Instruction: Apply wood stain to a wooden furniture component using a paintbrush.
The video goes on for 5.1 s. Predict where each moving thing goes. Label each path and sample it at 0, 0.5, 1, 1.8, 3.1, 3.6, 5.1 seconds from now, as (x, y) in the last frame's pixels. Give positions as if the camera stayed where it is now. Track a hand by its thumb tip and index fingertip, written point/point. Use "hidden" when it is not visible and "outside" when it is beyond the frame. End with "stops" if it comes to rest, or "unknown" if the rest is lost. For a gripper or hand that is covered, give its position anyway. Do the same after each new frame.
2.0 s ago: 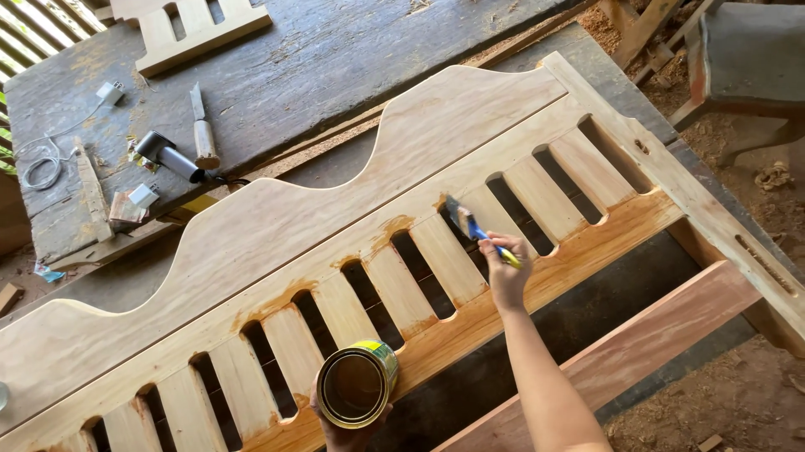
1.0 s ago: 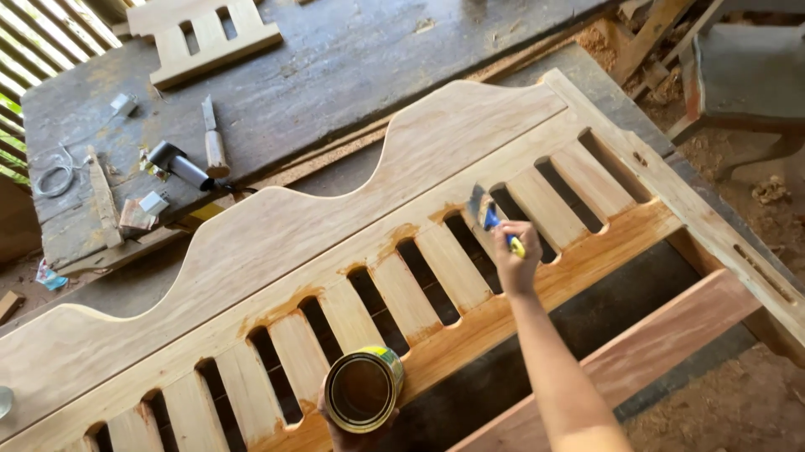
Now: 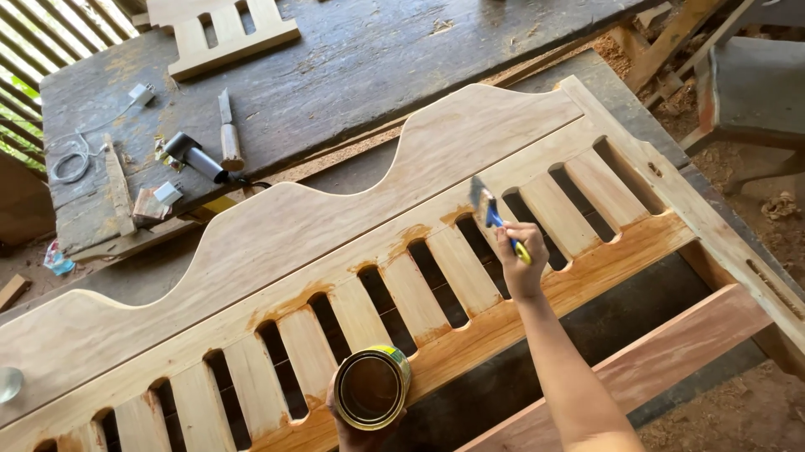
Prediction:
open can of wood stain: (371, 388) (373, 379) (367, 380) (400, 384) (496, 297) (490, 292) (435, 342)
paintbrush with blue and yellow handle: (496, 220) (479, 224) (528, 267) (499, 209) (503, 275) (569, 263) (549, 201)
left hand: (404, 406)/(334, 378) (404, 403)/(340, 374) (398, 403)/(339, 371) (440, 400)/(368, 389) (513, 309)/(459, 289) (512, 306)/(456, 290) (470, 348)/(405, 347)
right hand: (496, 229)/(506, 233) (498, 211)/(505, 213) (545, 260)/(558, 264) (493, 216)/(505, 213) (499, 286)/(501, 270) (566, 282)/(571, 270) (551, 220)/(564, 220)

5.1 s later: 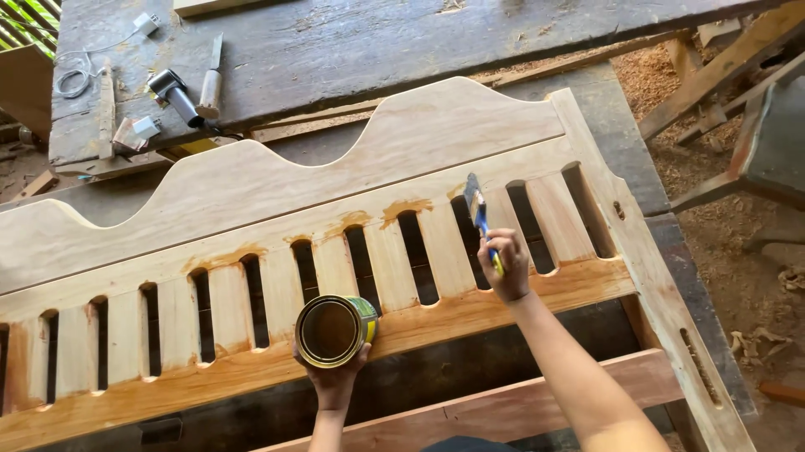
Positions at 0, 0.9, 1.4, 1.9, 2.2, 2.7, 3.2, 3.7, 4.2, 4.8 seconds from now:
paintbrush with blue and yellow handle: (482, 220) (480, 229) (476, 208) (474, 233) (474, 226) (481, 228) (528, 208) (543, 203) (556, 201) (550, 193)
right hand: (480, 239)/(490, 243) (487, 239)/(496, 239) (485, 212)/(494, 212) (472, 243)/(480, 241) (468, 246)/(478, 249) (487, 240)/(496, 242) (534, 224)/(543, 228) (547, 211)/(557, 214) (574, 207)/(581, 208) (582, 200)/(587, 200)

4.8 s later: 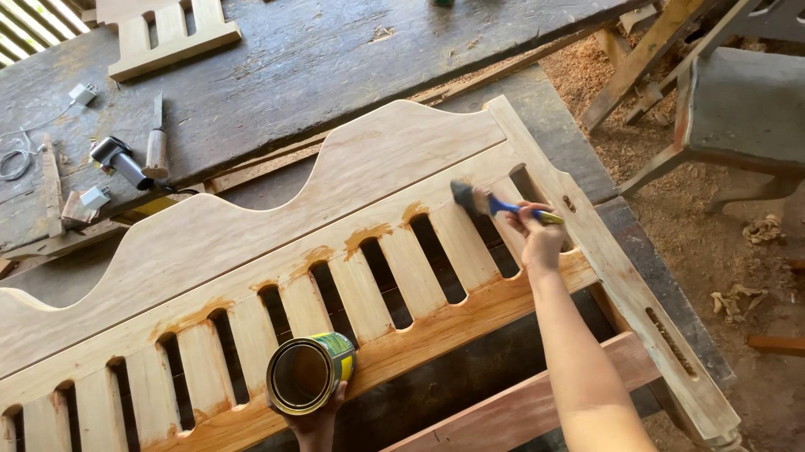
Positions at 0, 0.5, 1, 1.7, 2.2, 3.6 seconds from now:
paintbrush with blue and yellow handle: (499, 206) (480, 220) (486, 204) (466, 206) (460, 194) (486, 220)
right hand: (529, 208)/(534, 207) (478, 228)/(487, 229) (486, 216)/(494, 218) (470, 212)/(480, 206) (468, 181)/(476, 180) (484, 231)/(495, 237)

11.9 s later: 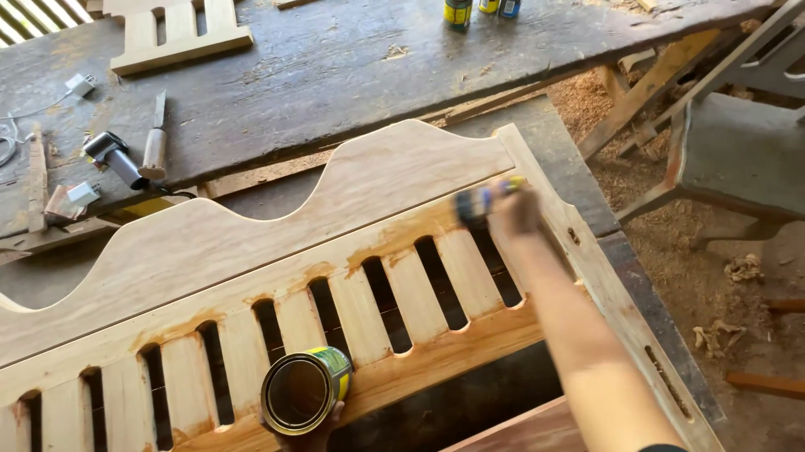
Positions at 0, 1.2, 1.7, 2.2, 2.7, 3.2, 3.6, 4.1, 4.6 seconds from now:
open can of wood stain: (304, 390) hidden hidden (298, 378) (299, 377) (312, 357) (313, 352) (315, 358) (332, 377)
paintbrush with blue and yellow handle: (487, 198) (565, 214) (577, 196) (512, 184) (452, 192) (388, 253) (308, 349) (306, 367) (311, 378)
right hand: (491, 180)/(494, 187) (572, 213)/(580, 218) (580, 195)/(588, 206) (497, 183)/(502, 179) (459, 171)/(465, 168) (387, 240)/(392, 235) (299, 351)/(307, 337) (294, 365)/(305, 352) (297, 395)/(307, 370)

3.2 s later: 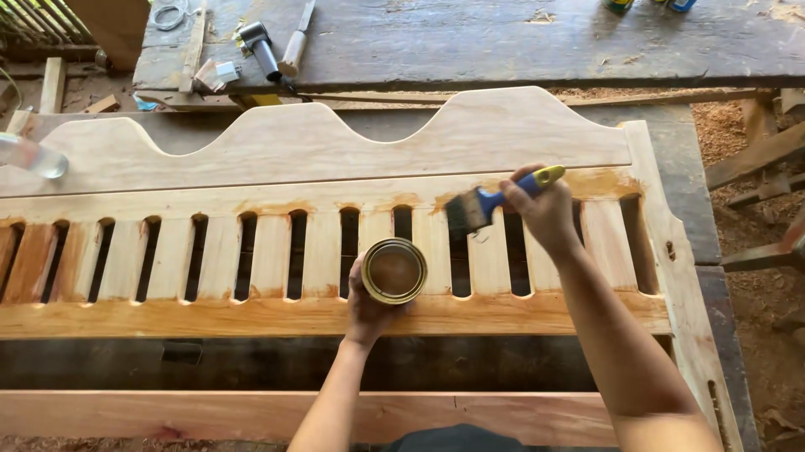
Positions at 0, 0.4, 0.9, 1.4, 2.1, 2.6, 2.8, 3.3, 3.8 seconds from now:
open can of wood stain: (394, 272) (400, 266) (402, 271) (413, 292) (387, 286) (305, 321) (277, 322) (263, 333) (265, 334)
paintbrush with blue and yellow handle: (501, 197) (413, 253) (412, 263) (414, 273) (487, 248) (441, 192) (485, 191) (461, 180) (485, 173)
left hand: (415, 302)/(366, 256) (419, 289)/(365, 250) (419, 292)/(365, 256) (423, 308)/(382, 267) (410, 315)/(351, 278) (342, 343)/(274, 315) (313, 340)/(242, 320) (298, 345)/(230, 331) (299, 346)/(226, 336)
right hand: (505, 183)/(510, 181) (405, 251)/(415, 242) (404, 257)/(415, 250) (399, 284)/(411, 266) (491, 244)/(495, 236) (441, 179)/(450, 178) (493, 179)/(502, 177) (452, 176)/(454, 179) (493, 157)/(499, 155)

